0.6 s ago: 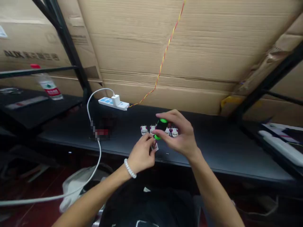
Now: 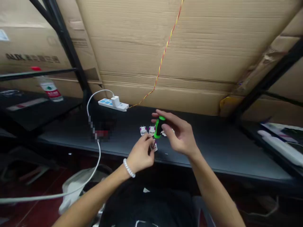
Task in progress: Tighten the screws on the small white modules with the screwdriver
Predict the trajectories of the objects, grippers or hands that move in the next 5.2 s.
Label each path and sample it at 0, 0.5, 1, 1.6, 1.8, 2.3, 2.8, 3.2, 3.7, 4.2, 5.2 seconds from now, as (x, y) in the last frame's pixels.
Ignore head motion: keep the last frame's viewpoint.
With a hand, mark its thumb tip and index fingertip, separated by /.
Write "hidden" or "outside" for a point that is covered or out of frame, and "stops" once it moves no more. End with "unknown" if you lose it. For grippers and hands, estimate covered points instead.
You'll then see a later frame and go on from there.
right hand: (161, 125)/(153, 112) (154, 129)/(152, 116) (160, 128)/(152, 113) (157, 129)/(152, 117) (160, 129)/(154, 113) (160, 128)/(155, 114) (155, 129)/(155, 117) (155, 126)/(155, 115) (157, 127)/(150, 113) (154, 128)/(157, 114) (155, 128)/(155, 119)

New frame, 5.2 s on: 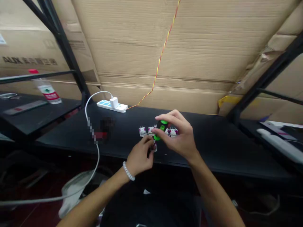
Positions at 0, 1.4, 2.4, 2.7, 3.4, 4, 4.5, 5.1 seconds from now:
green and black screwdriver: (160, 130) (158, 129) (224, 129) (226, 129) (215, 128) (213, 128) (213, 129) (197, 126)
left hand: (152, 150)/(155, 151) (153, 151)/(156, 150) (162, 153)/(166, 157) (161, 151)/(165, 154) (150, 136)/(152, 141) (152, 140)/(152, 142) (154, 144)/(156, 147) (154, 146)/(155, 150)
right hand: (154, 129)/(154, 120) (154, 130)/(149, 117) (225, 120)/(243, 109) (226, 121)/(243, 109) (215, 121)/(226, 111) (213, 123)/(222, 111) (211, 123)/(222, 112) (197, 123)/(207, 110)

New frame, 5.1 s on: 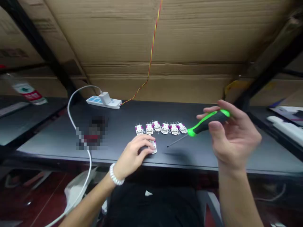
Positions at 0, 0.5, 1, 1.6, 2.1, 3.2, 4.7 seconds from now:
green and black screwdriver: (205, 125) (193, 124) (184, 126) (188, 127) (197, 126) (196, 128) (169, 131)
small white and purple module: (153, 147) (152, 141) (152, 139) (152, 141) (154, 139) (154, 141) (150, 147)
right hand: (206, 121)/(220, 102) (194, 125)/(206, 107) (183, 128)/(194, 110) (183, 133)/(197, 113) (192, 133)/(211, 112) (190, 135)/(211, 111) (171, 134)/(172, 110)

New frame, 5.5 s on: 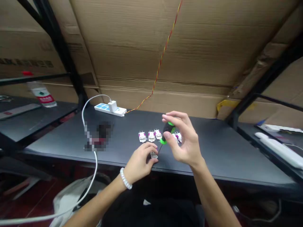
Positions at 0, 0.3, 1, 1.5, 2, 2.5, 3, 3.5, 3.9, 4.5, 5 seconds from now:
right hand: (164, 132)/(162, 118) (164, 131)/(162, 117) (164, 133)/(161, 118) (163, 134)/(160, 116) (159, 135)/(157, 119) (160, 135)/(157, 118) (159, 136)/(157, 119) (164, 131)/(160, 114) (162, 131)/(158, 115) (163, 132)/(160, 118) (168, 133)/(160, 116)

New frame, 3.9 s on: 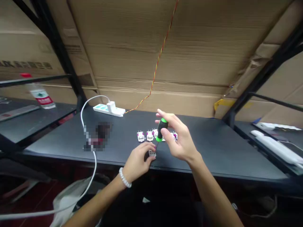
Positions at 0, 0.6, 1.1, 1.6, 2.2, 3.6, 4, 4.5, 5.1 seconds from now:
green and black screwdriver: (162, 130) (165, 131) (162, 131) (162, 130) (164, 132) (167, 134) (167, 135) (164, 134) (197, 133)
small white and purple module: (152, 153) (152, 152) (152, 150) (153, 150) (152, 149) (153, 148) (153, 149) (153, 150) (133, 140)
left hand: (154, 156)/(156, 154) (153, 155)/(156, 154) (153, 153)/(156, 153) (153, 153)/(155, 153) (153, 153)/(156, 152) (154, 155)/(156, 151) (154, 156)/(156, 151) (154, 157)/(156, 152) (129, 146)/(135, 140)
right hand: (159, 130)/(155, 114) (160, 130)/(157, 117) (165, 132)/(156, 115) (163, 130)/(158, 114) (162, 132)/(160, 119) (163, 136)/(163, 123) (161, 136)/(162, 123) (162, 134)/(160, 120) (197, 131)/(206, 117)

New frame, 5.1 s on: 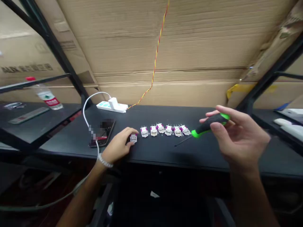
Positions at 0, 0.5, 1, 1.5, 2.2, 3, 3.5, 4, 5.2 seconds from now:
green and black screwdriver: (206, 127) (215, 129) (221, 131) (231, 130) (229, 131) (223, 142) (191, 149) (194, 157) (182, 157)
small white and purple module: (144, 132) (144, 134) (166, 152) stops
left hand: (133, 142)/(138, 136) (142, 139)/(146, 133) (160, 151)/(163, 146) (145, 131)/(149, 135) (142, 131)/(147, 134) (159, 133)/(159, 137) (170, 142)/(174, 147) (172, 140)/(171, 144) (166, 145)/(166, 149)
right hand: (206, 125)/(218, 108) (213, 128)/(227, 111) (220, 129)/(237, 112) (230, 129)/(252, 111) (227, 129)/(246, 112) (213, 147)/(203, 139) (178, 147)/(174, 147) (175, 147)/(172, 144) (174, 148)/(167, 146)

